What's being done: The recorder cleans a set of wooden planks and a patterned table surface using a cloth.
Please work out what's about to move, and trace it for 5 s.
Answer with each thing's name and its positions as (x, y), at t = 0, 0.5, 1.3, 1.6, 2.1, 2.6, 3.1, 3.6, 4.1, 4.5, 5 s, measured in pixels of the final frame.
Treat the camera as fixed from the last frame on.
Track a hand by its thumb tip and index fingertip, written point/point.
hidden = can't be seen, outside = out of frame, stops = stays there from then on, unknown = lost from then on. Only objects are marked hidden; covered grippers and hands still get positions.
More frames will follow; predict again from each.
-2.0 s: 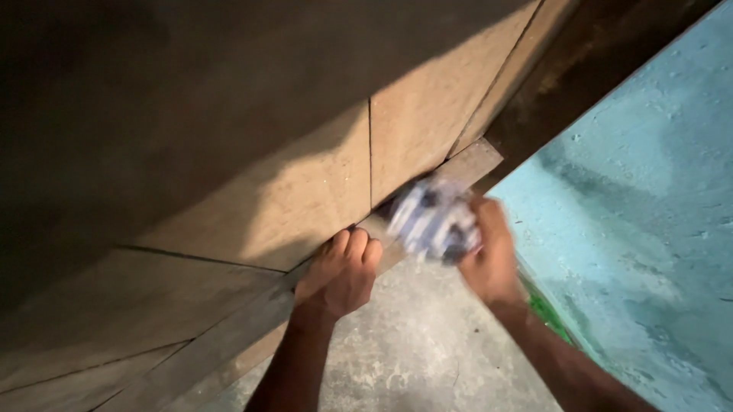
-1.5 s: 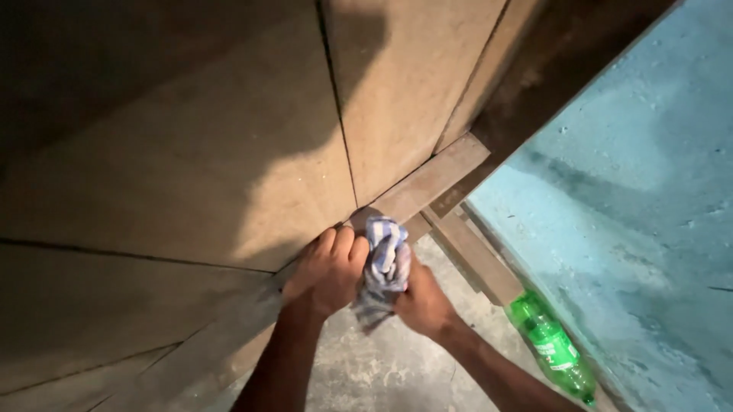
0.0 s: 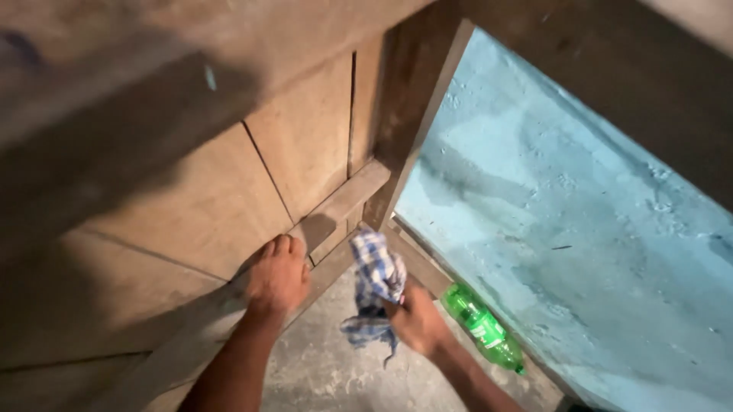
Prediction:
blue and white checked cloth: (374, 284) (440, 216) outside outside outside outside outside (307, 53) outside outside outside
left hand: (307, 264)/(300, 247) (354, 285)/(358, 269) outside outside outside outside outside outside (284, 123)/(279, 40) outside/(439, 329) outside
right hand: (388, 299)/(383, 286) (473, 262)/(457, 201) (646, 91)/outside (611, 83)/outside (499, 1)/outside (388, 11)/outside (306, 110)/(280, 12) (240, 188)/(219, 70) outside outside outside

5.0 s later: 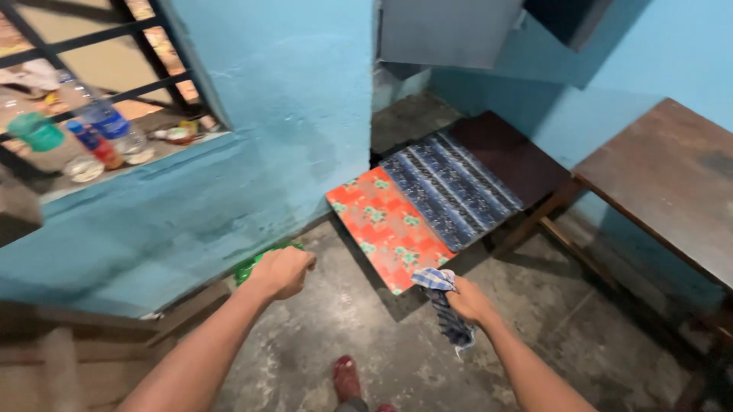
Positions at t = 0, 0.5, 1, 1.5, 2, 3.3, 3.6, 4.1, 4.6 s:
blue and white checked cloth: (444, 302) (518, 260) (532, 220) (561, 185) (542, 171) (533, 152) (524, 157) (499, 217) (491, 184)
left hand: (302, 276)/(303, 273) (344, 224)/(345, 223) (392, 179)/(391, 180) (429, 163)/(424, 161) (434, 167)/(427, 165) (452, 136)/(446, 136) (439, 135)/(436, 138) (413, 183)/(403, 187) (406, 200)/(398, 209)
right hand: (450, 292)/(442, 284) (525, 250)/(524, 245) (542, 210)/(542, 202) (569, 171)/(561, 169) (546, 158)/(540, 158) (540, 138)/(537, 154) (520, 150)/(519, 157) (500, 212)/(507, 217) (489, 176)/(492, 179)

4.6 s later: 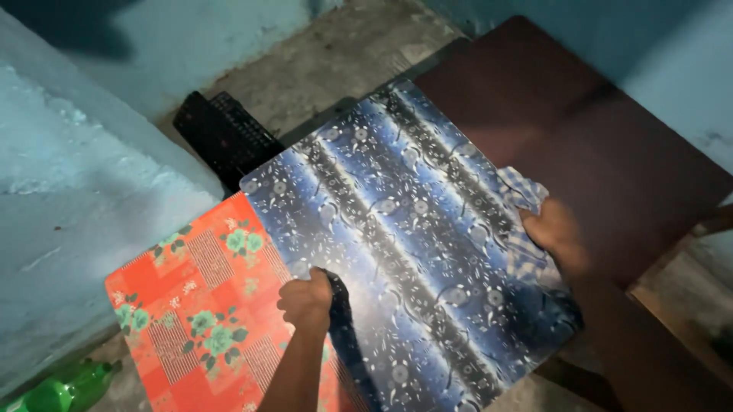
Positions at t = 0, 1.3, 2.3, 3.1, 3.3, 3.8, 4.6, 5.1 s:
blue and white checked cloth: (525, 227) (515, 213) (508, 201) (508, 213) (509, 216) (503, 223) (504, 213) (501, 216)
blue floral-patterned tabletop: (407, 246) (415, 256) (406, 253) (414, 253) (417, 255) (411, 264) (406, 240) (405, 241)
left hand: (314, 272)/(301, 286) (294, 270)/(297, 286) (284, 248)/(290, 255) (291, 233)/(297, 244) (289, 234)/(295, 247) (288, 247)/(280, 265) (311, 264)/(302, 265) (314, 266)/(303, 266)
right hand: (521, 208)/(529, 211) (519, 188)/(524, 191) (512, 184)/(528, 185) (517, 196)/(534, 200) (516, 199)/(533, 206) (504, 205)/(522, 221) (506, 195)/(526, 207) (502, 199)/(520, 213)

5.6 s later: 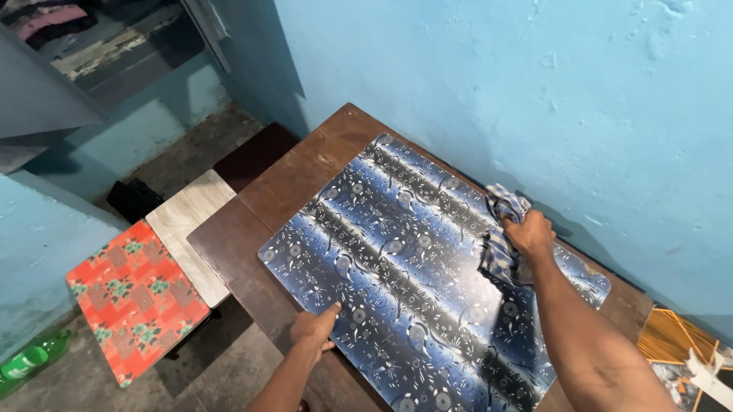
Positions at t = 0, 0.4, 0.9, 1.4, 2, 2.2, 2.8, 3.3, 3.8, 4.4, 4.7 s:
blue and white checked cloth: (504, 235) (510, 231) (506, 235) (511, 234) (507, 233) (503, 240) (442, 287) (486, 326) (521, 324) (556, 309) (517, 283)
blue floral-patterned tabletop: (424, 277) (427, 275) (422, 274) (420, 274) (416, 277) (408, 282) (420, 272) stops
left hand: (338, 303)/(328, 316) (340, 299)/(331, 312) (344, 297)/(329, 321) (344, 301)/(331, 323) (347, 298)/(328, 329) (345, 299)/(327, 330) (347, 271)/(339, 255) (349, 296)/(369, 229) (349, 299)/(373, 225) stops
right hand: (503, 218)/(521, 228) (508, 215)/(526, 225) (505, 216)/(527, 223) (508, 213)/(531, 222) (501, 215)/(522, 214) (494, 222)/(520, 220) (441, 299)/(453, 281) (468, 331)/(499, 316) (499, 335)/(519, 314) (531, 316)/(555, 295) (497, 294)/(524, 274)

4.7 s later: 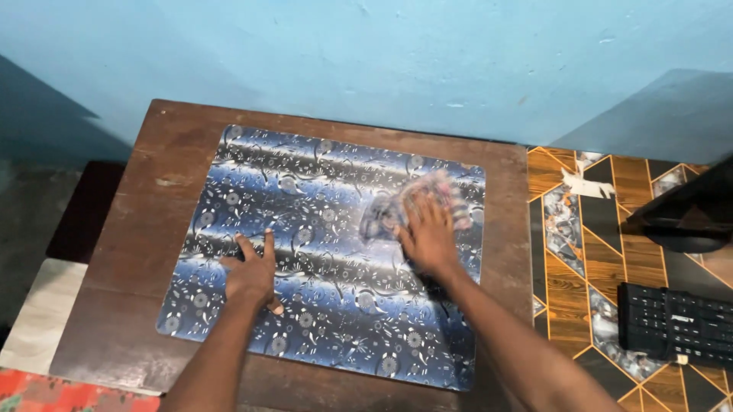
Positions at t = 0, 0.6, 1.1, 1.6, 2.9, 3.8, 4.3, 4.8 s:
blue and white checked cloth: (415, 209) (432, 183) (441, 194) (426, 213) (296, 192) (274, 155) (264, 159) (248, 171)
left hand: (283, 311)/(268, 229) (285, 314)/(268, 230) (285, 316)/(267, 232) (282, 303)/(268, 230) (212, 204)/(193, 191) stops
right hand: (404, 228)/(416, 199) (407, 201)/(425, 174) (416, 208)/(437, 183) (404, 238)/(419, 208) (283, 211)/(304, 179) (256, 187)/(262, 158) (253, 187)/(254, 161) (240, 199)/(241, 170)

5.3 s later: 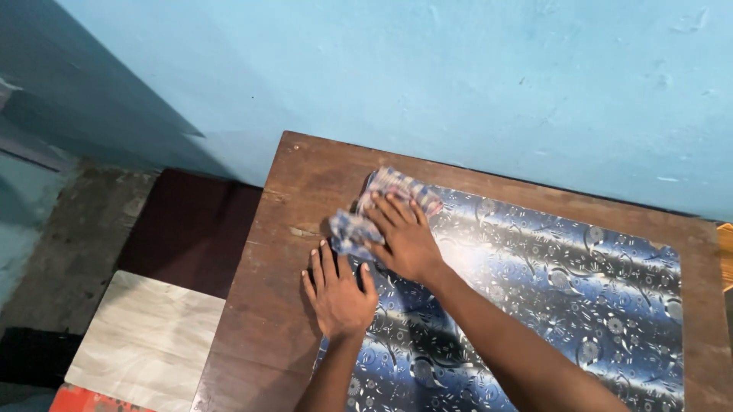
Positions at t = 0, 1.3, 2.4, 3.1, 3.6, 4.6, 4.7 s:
blue and white checked cloth: (381, 212) (509, 216) (517, 223) (558, 256) (463, 297) (512, 387) (514, 395)
left hand: (362, 266)/(337, 248) (365, 265)/(340, 245) (368, 264)/(342, 244) (369, 262)/(345, 242) (372, 267)/(346, 247) (505, 403)/(495, 371) outside/(497, 383)
right hand: (371, 239)/(378, 205) (478, 227)/(509, 207) (489, 236)/(525, 215) (529, 272)/(551, 242) (457, 330)/(472, 288) (558, 376)/(533, 377) (548, 378)/(533, 379)

